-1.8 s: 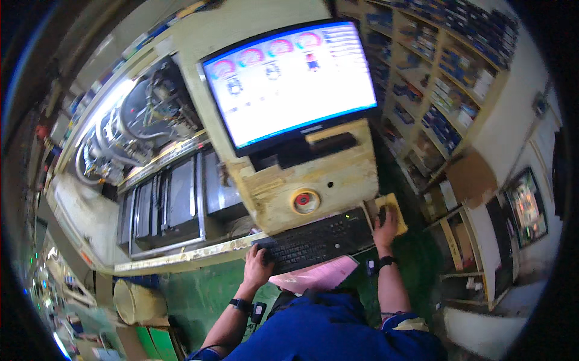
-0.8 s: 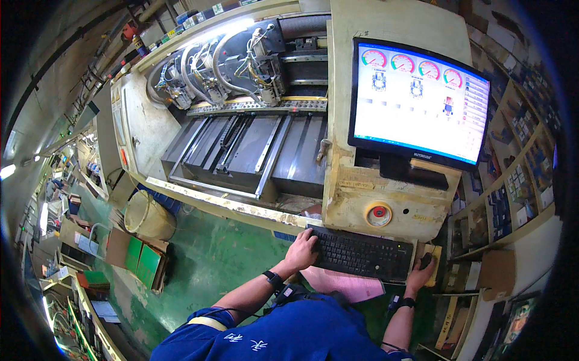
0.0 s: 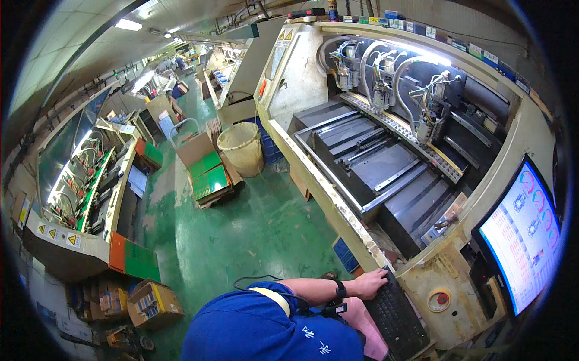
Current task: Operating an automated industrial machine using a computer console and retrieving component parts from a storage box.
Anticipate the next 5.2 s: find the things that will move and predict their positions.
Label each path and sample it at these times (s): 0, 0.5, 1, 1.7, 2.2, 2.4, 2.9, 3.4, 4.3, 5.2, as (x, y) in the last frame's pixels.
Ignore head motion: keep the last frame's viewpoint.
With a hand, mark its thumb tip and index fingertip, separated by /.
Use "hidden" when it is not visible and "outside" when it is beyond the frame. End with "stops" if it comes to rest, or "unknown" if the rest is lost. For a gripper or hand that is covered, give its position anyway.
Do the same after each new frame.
right hand: outside (421, 360)/outside (417, 360)/outside stops

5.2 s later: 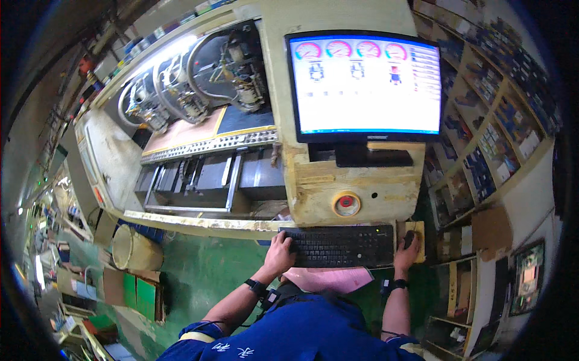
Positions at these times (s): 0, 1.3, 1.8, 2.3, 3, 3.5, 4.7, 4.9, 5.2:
left hand: (293, 254)/(291, 239) (303, 262)/(295, 238) (311, 260)/(301, 234) (306, 259)/(298, 236) (306, 262)/(297, 238) unknown
right hand: (403, 240)/(415, 232) (403, 237)/(415, 229) (405, 226)/(419, 221) (408, 229)/(421, 223) (408, 239)/(422, 232) stops

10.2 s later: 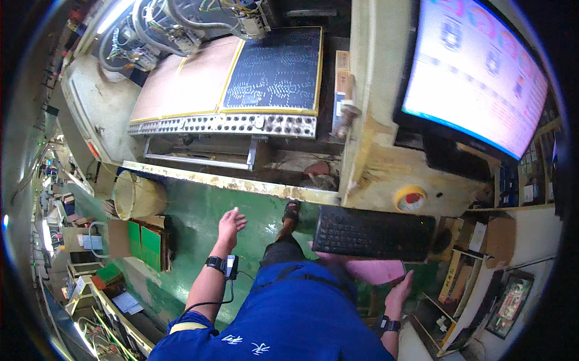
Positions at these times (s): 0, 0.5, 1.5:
pink paper sheet: (367, 269) (374, 268) (380, 260)
left hand: (236, 208)/(238, 210) (202, 173)/(202, 186) (198, 161)/(206, 177)
right hand: (412, 272)/(406, 273) (391, 285)/(390, 284) (376, 275)/(380, 274)

